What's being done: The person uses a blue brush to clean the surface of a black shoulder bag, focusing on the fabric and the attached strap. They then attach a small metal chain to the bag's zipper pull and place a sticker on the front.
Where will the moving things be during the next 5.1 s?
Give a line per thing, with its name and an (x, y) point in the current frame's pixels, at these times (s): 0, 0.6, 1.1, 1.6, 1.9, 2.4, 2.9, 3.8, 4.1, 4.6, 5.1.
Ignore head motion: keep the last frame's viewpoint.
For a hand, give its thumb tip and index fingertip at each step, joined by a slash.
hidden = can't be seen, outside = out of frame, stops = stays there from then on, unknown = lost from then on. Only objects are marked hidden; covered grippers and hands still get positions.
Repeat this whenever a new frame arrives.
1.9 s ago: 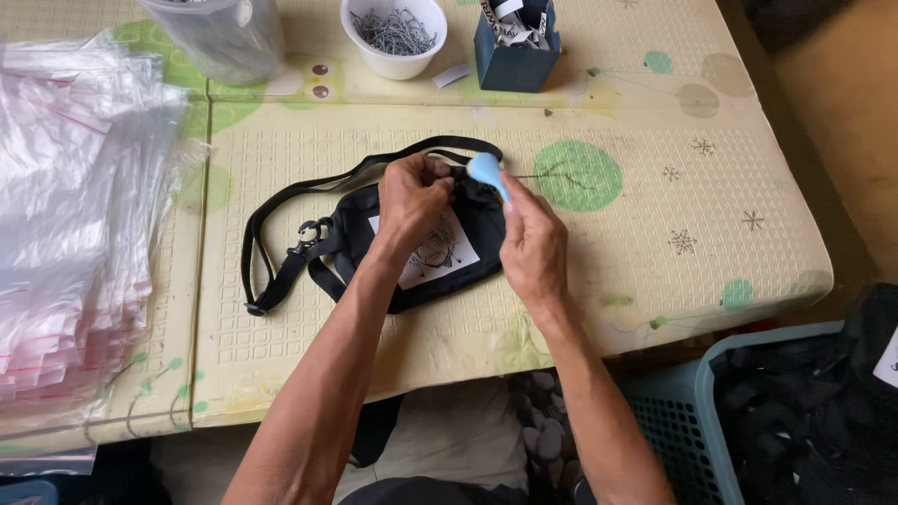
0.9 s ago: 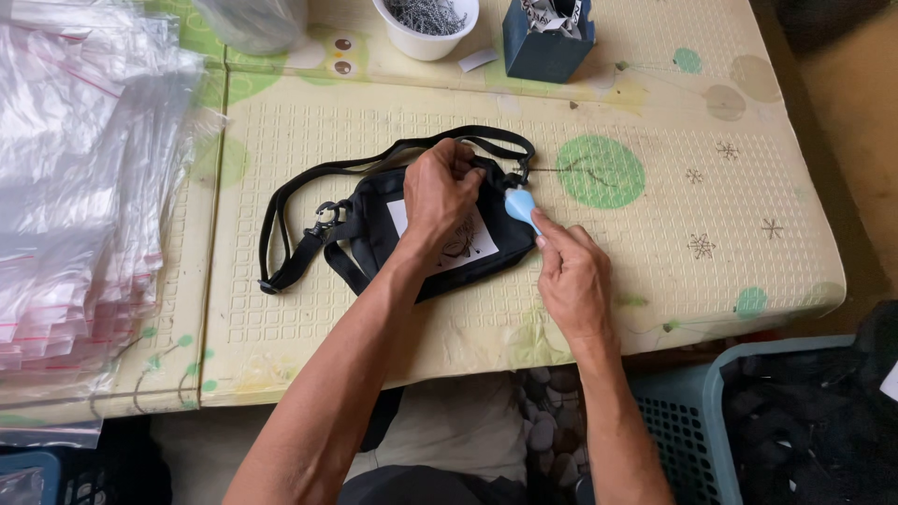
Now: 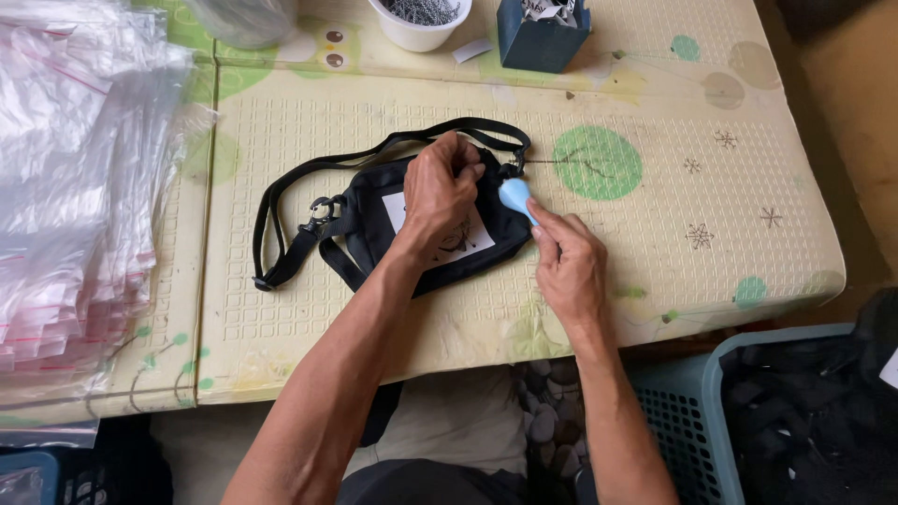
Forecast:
light blue brush: (522, 202) (554, 164) (510, 139) (516, 134) (517, 137) (532, 220) (528, 233) (533, 251) (564, 256) (583, 248) (586, 245)
black shoulder bag with white label: (436, 224) (439, 225) (440, 220) (440, 220) (440, 222) (436, 223) (437, 225) (438, 225) (436, 218) (484, 187) (447, 220)
left hand: (479, 169)/(477, 163) (477, 163)/(473, 158) (486, 169)/(468, 149) (488, 185)/(465, 143) (486, 172)/(461, 136) (480, 172)/(464, 155) (485, 172)/(469, 161) (486, 140)/(488, 177) (512, 270)/(490, 204) (470, 169)/(484, 171) (435, 149)/(419, 114)
right hand: (538, 226)/(526, 201) (572, 184)/(577, 150) (498, 160)/(511, 186) (509, 159)/(514, 180) (505, 159)/(510, 181) (559, 231)/(545, 208) (547, 258)/(535, 231) (553, 279)/(546, 245) (565, 274)/(575, 242) (592, 270)/(596, 241) (593, 273)/(599, 241)

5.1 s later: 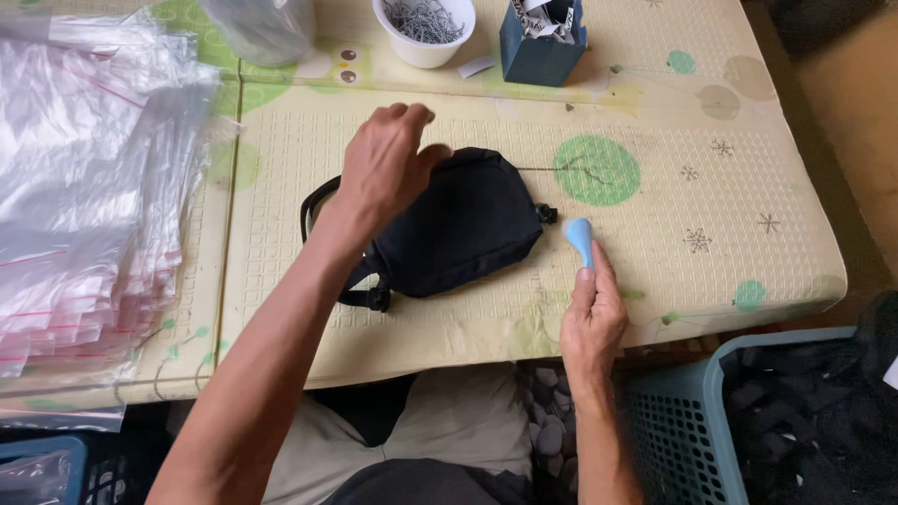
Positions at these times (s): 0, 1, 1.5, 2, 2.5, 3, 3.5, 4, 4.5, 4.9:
light blue brush: (584, 244) (509, 181) (395, 258) (459, 222) (413, 218) (384, 236) (437, 184) (436, 181) (458, 175) (451, 201)
black shoulder bag with white label: (452, 222) (432, 231) (436, 224) (446, 230) (450, 227) (454, 233) (460, 234) (464, 238) (460, 240) (454, 239)
left hand: (440, 156)/(426, 123) (436, 271)/(343, 183) (431, 298)/(316, 181) (426, 272)/(357, 209) (418, 271)/(415, 242) (412, 284)/(417, 247) (424, 222)/(362, 197) (413, 251)/(418, 227) (402, 247)/(398, 214) (394, 245)/(381, 203)
right hand: (591, 271)/(596, 241) (520, 205)/(511, 183) (421, 264)/(394, 245) (475, 242)/(460, 212) (437, 239)/(414, 216) (404, 242)/(389, 241) (457, 204)/(448, 179) (455, 199)/(442, 176) (471, 197)/(465, 171) (467, 221)/(455, 200)

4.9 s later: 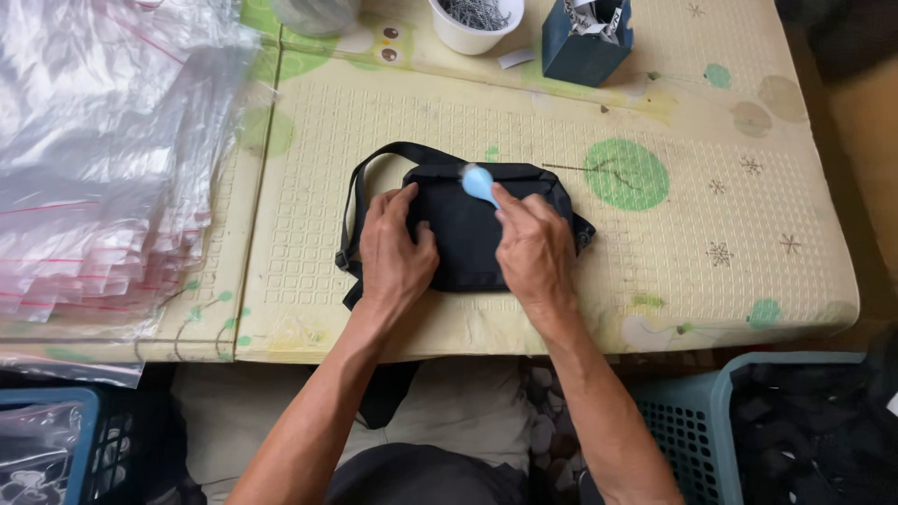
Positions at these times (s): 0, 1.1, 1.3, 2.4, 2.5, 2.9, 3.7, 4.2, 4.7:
light blue brush: (485, 189) (434, 241) (519, 241) (586, 201) (565, 160) (571, 173) (600, 169) (594, 173) (594, 160)
left hand: (423, 228)/(415, 184) (414, 201)/(410, 187) (423, 206)/(408, 187) (524, 194)/(506, 171) (520, 190)/(503, 174) (496, 191)/(509, 181) (501, 193)/(505, 185) (523, 198)/(550, 169) (528, 203)/(549, 184)
right hand: (500, 211)/(490, 189) (443, 278)/(438, 239) (530, 276)/(527, 240) (596, 225)/(594, 191) (576, 181)/(569, 152) (591, 175)/(572, 167) (612, 190)/(599, 160) (609, 186)/(596, 161) (608, 172)/(596, 145)

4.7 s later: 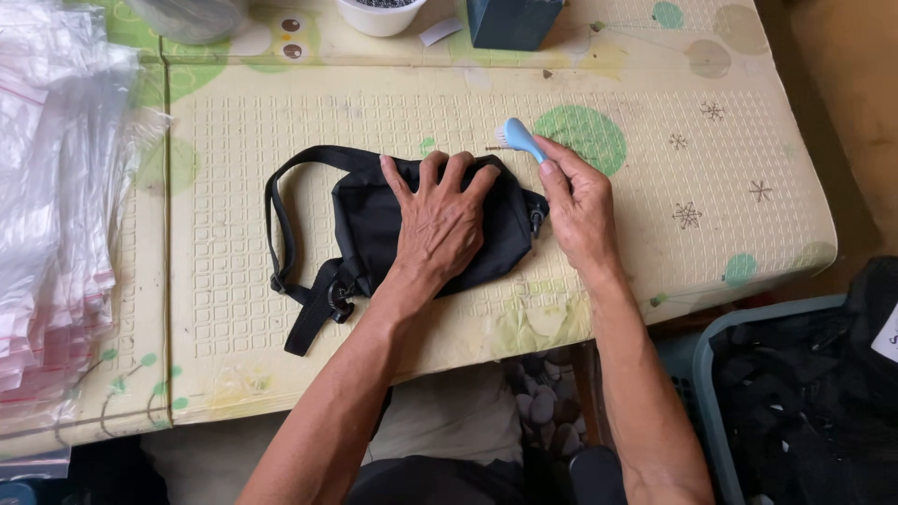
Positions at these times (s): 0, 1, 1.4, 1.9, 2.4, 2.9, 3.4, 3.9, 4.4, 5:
light blue brush: (529, 144) (502, 157) (537, 156) (519, 192) (579, 177) (541, 257) (521, 254) (528, 272) (597, 274) (593, 250)
black shoulder bag with white label: (432, 226) (432, 227) (433, 227) (434, 225) (432, 225) (421, 224) (430, 225) (433, 224) (433, 224) (452, 162)
left hand: (469, 200)/(489, 175) (467, 208)/(498, 190) (470, 212)/(501, 189) (475, 179)/(470, 181) (470, 187)/(480, 178) (451, 180)/(465, 170) (480, 186)/(468, 168) (477, 189)/(465, 171) (475, 187)/(464, 172) (393, 58)/(393, 17)
right hand: (546, 156)/(529, 127) (519, 171)/(499, 144) (556, 170)/(533, 146) (542, 207)/(521, 186) (605, 199)/(582, 172) (570, 265)/(538, 243) (535, 287)/(528, 253) (545, 309)/(536, 273) (605, 301)/(608, 268) (589, 296)/(604, 250)

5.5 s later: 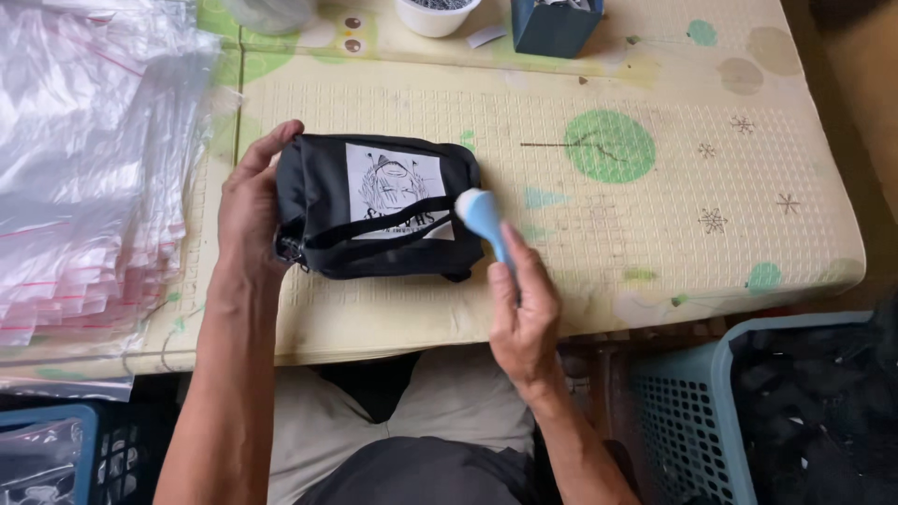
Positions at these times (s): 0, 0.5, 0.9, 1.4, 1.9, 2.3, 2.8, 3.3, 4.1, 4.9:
light blue brush: (492, 233) (587, 185) (548, 151) (502, 218) (391, 270) (418, 199) (422, 200) (344, 185) (335, 227) (349, 250)
black shoulder bag with white label: (379, 205) (413, 231) (407, 162) (415, 173) (414, 167) (409, 167) (405, 168) (410, 167) (412, 166) (405, 166)
left hand: (298, 156)/(294, 129) (360, 216)/(349, 135) (352, 143)/(329, 112) (340, 145)/(321, 113) (334, 144)/(330, 113) (373, 193)/(308, 162) (319, 220)/(315, 206) (323, 234)/(318, 202) (320, 236)/(309, 201) (332, 245)/(323, 194)
right hand: (501, 265)/(501, 225) (577, 217)/(558, 221) (543, 178)/(531, 171) (498, 241)/(516, 241) (408, 275)/(379, 256) (429, 219)/(419, 189) (435, 221)/(423, 192) (364, 213)/(343, 184) (361, 245)/(332, 222) (372, 264)/(341, 232)

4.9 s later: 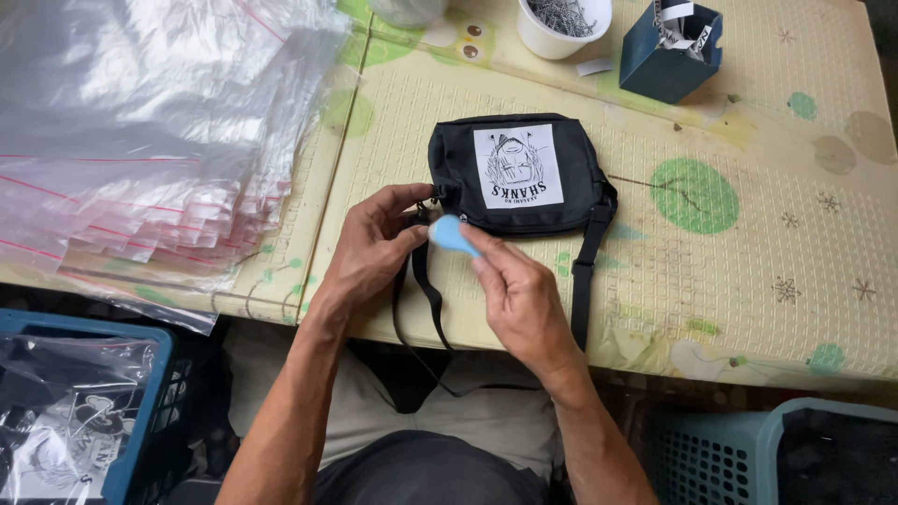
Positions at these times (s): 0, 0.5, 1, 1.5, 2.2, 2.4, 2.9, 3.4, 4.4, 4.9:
light blue brush: (459, 240) (451, 207) (477, 190) (489, 182) (463, 212) (477, 187) (647, 205) (653, 223) (611, 193) (639, 181)
left hand: (432, 231)/(434, 182) (426, 228)/(419, 181) (445, 222)/(445, 203) (449, 229)/(409, 186) (446, 227)/(420, 195) (447, 228)/(422, 196) (458, 214)/(436, 172) (616, 213)/(605, 198) (583, 205)/(583, 193) (561, 192)/(585, 194)
right hand: (478, 258)/(455, 222) (463, 228)/(447, 198) (483, 209)/(477, 181) (500, 204)/(495, 169) (470, 226)/(457, 202) (486, 200)/(477, 171) (643, 224)/(657, 194) (657, 247)/(661, 218) (619, 215)/(621, 187) (637, 208)/(644, 175)

